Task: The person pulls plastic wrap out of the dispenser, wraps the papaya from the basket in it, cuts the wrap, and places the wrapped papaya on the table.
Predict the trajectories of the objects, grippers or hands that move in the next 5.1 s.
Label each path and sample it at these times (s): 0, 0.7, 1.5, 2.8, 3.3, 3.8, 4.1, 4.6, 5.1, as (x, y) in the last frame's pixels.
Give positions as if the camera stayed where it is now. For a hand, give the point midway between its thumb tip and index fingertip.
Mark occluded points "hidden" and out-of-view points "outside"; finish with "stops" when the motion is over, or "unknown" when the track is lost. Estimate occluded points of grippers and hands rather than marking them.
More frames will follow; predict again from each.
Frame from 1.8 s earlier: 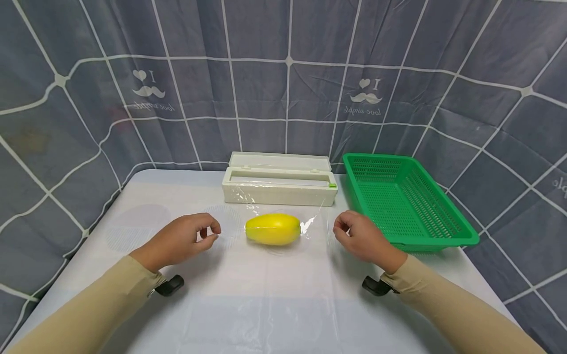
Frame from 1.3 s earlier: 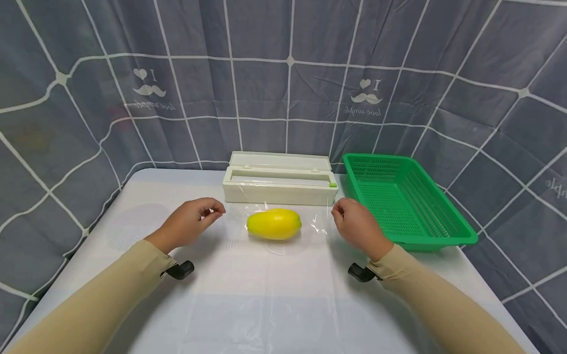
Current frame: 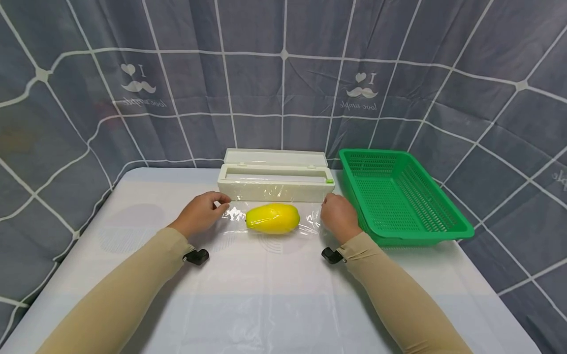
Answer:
left hand: (226, 205) (238, 213) (227, 210) (229, 214) (230, 215) (221, 209) (251, 208) (258, 213) (256, 212)
right hand: (324, 206) (324, 209) (323, 204) (320, 196) (272, 213) (277, 214) (276, 215) (279, 215) (282, 214)

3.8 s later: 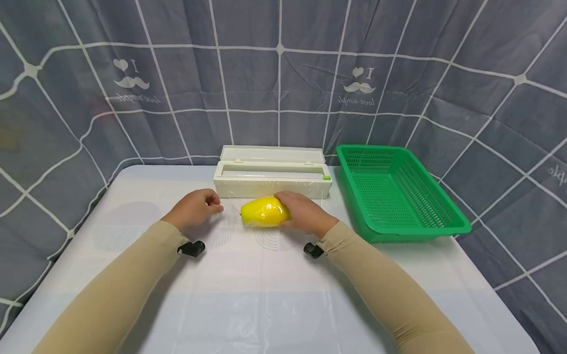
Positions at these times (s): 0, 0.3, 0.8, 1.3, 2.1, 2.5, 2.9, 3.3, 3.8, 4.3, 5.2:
yellow papaya: (267, 211) (265, 211) (268, 211) (268, 210) (267, 205) (266, 200) stops
clear plastic wrap sheet: (267, 206) (266, 207) (269, 206) (269, 206) (268, 202) (268, 198) (267, 196) stops
left hand: (218, 206) (248, 206) (255, 211) (253, 210) (246, 203) (247, 198) (247, 195) (246, 193) (243, 190) (253, 194) (252, 198)
right hand: (274, 211) (273, 212) (276, 212) (279, 211) (281, 203) (284, 196) (276, 198) (274, 196) (277, 193) (277, 195) (272, 198)

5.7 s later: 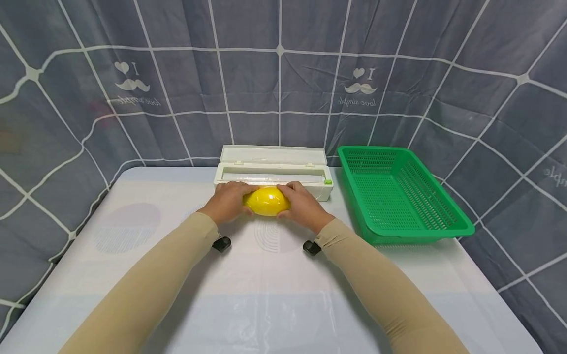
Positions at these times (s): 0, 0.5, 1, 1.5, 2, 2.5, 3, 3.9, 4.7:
clear plastic wrap sheet: (268, 198) (269, 200) (270, 201) (269, 201) (269, 204) (268, 204) (270, 205) stops
right hand: (274, 202) (275, 203) (276, 204) (277, 203) (277, 204) (278, 203) (280, 203) (280, 203) (285, 197)

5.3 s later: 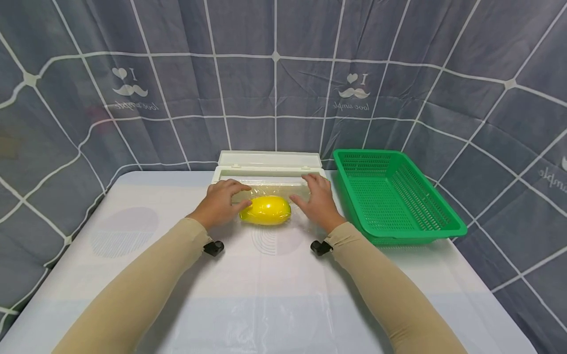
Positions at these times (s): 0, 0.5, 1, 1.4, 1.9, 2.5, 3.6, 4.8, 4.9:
small green slide cutter: (323, 182) (323, 182) (323, 182) (323, 182) (323, 182) (323, 182) (322, 182) (309, 182) (306, 182)
left hand: (248, 196) (250, 186) (265, 178) (286, 176) (300, 177) (318, 179) (318, 183) (304, 182) (302, 182)
right hand: (293, 186) (312, 178) (317, 180) stops

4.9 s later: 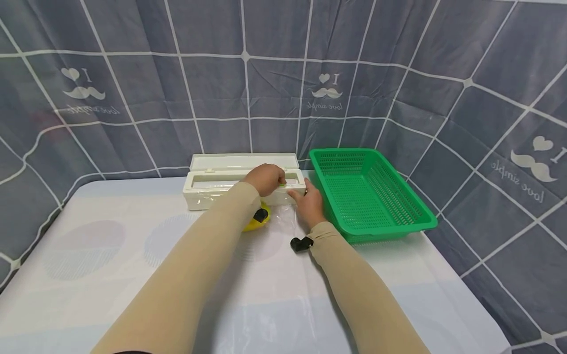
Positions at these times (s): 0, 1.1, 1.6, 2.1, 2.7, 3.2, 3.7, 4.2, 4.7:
clear plastic wrap sheet: (274, 214) (274, 214) (274, 214) (274, 214) (274, 214) (274, 214) (243, 211) stops
small green slide cutter: (283, 184) (256, 185) (245, 186) (208, 187) (193, 188) hidden hidden hidden hidden
left hand: (279, 184) (250, 185) (241, 185) (205, 188) (188, 189) (191, 189) (199, 191) (197, 190) (194, 193)

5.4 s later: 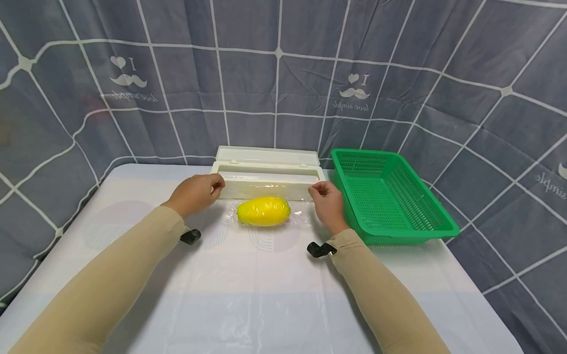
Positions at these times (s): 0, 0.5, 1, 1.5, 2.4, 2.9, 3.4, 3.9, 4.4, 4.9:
yellow papaya: (264, 211) (264, 214) (264, 223) (264, 220) stops
clear plastic wrap sheet: (267, 206) (267, 211) (267, 222) (270, 219) (266, 216) stops
left hand: (218, 189) (217, 196) (222, 205) (245, 216) (251, 214) (248, 217) (247, 221) (244, 221) stops
right hand: (309, 189) (310, 196) (310, 202) (315, 200) (281, 202) (279, 209) (281, 214) (283, 215) (285, 219) (282, 223)

